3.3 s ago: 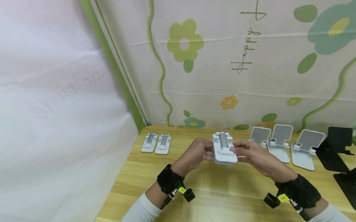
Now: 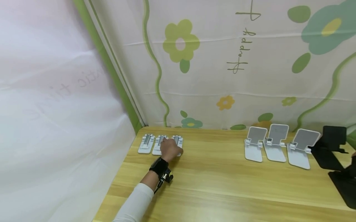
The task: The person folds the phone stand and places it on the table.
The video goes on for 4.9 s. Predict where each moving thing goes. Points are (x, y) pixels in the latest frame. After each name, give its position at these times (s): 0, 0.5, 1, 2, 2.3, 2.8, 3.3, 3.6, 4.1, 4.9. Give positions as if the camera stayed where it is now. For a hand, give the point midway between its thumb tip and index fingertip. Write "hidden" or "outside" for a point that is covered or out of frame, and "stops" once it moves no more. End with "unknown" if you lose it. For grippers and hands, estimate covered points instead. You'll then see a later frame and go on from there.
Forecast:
black folding phone stand: (346, 182) (324, 167) (309, 156) (236, 145) (235, 141) (234, 141) (235, 143) (235, 144) (233, 143) (230, 147)
left hand: (178, 153) (179, 151) (202, 143) (228, 159) (228, 156) (227, 156) (228, 157) (227, 154) (226, 154) (224, 157)

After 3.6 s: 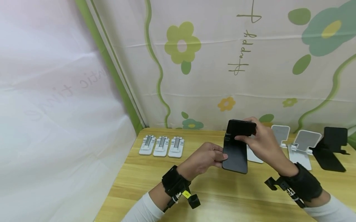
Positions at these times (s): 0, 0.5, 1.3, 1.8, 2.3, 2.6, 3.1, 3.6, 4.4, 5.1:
black folding phone stand: (236, 145) (235, 144) (231, 147) (224, 144) (221, 136) (222, 136) (226, 138) stops
left hand: (228, 155) (227, 155) (225, 158) (221, 150) (216, 142) (218, 142) (219, 144) (218, 141) (221, 142) (228, 152)
right hand: (239, 132) (242, 124) (240, 134) (233, 144) (226, 149) (229, 148) (235, 136) (234, 138) (235, 142) (230, 147)

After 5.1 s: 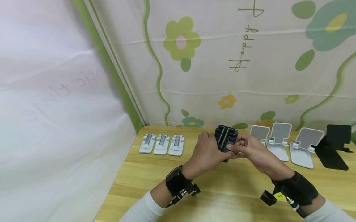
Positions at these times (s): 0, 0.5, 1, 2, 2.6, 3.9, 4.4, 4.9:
black folding phone stand: (225, 139) (203, 142) (196, 143) (196, 138) (193, 141) stops
white folding phone stand: (259, 134) (259, 134) (259, 134) (255, 143) (231, 143) (237, 142) (232, 145) (230, 145)
left hand: (229, 150) (204, 154) (199, 153) (202, 148) (226, 149) (229, 147) (224, 148) (221, 145)
right hand: (231, 146) (243, 133) (259, 128) (259, 127) (240, 123) (234, 131) (233, 127) (232, 129)

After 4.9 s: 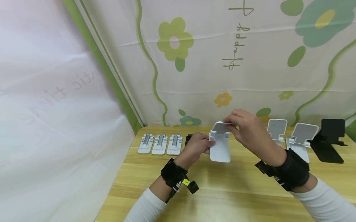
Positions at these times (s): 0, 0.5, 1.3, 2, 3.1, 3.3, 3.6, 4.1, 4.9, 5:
white folding phone stand: (220, 141) (214, 140) (209, 136) (213, 140) (217, 140) (216, 138) (216, 135) (182, 146) (140, 162) (141, 162)
white folding phone stand: (277, 131) (277, 131) (277, 131) (277, 131) (277, 131) (277, 131) (277, 131) (277, 131) (266, 134) (266, 135)
left hand: (217, 143) (210, 138) (205, 135) (207, 136) (214, 139) (221, 140) (220, 143) (182, 153) (138, 172) (139, 171)
right hand: (226, 127) (217, 141) (216, 136) (221, 139) (223, 141) (222, 141) (219, 143) (249, 125) (274, 121) (274, 121)

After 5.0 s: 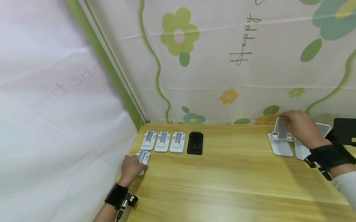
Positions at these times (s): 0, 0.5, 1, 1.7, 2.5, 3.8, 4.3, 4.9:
white folding phone stand: (281, 138) (282, 137) (261, 136) (233, 144) (232, 139) (224, 150) (215, 137) (215, 137)
left hand: (141, 170) (143, 153) (194, 146) (228, 149) (228, 147) (223, 153) (218, 138) (214, 136)
right hand: (283, 120) (285, 119) (267, 116) (239, 122) (232, 128) (232, 134) (220, 144) (225, 132)

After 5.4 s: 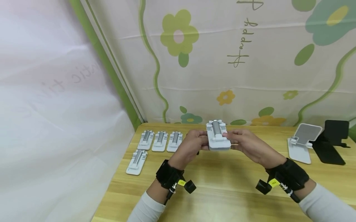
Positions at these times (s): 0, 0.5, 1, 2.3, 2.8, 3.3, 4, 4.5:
white folding phone stand: (218, 135) (219, 138) (222, 142) (175, 155) (156, 160) (158, 160) (153, 163) (153, 163)
white folding phone stand: (302, 142) (302, 142) (302, 142) (302, 142) (302, 143) (302, 143) (252, 140) (234, 141)
left hand: (213, 137) (217, 140) (217, 142) (173, 164) (154, 172) (157, 168) (209, 134) (222, 144)
right hand: (223, 136) (225, 140) (226, 146) (272, 125) (304, 125) (308, 125) (256, 121) (238, 121)

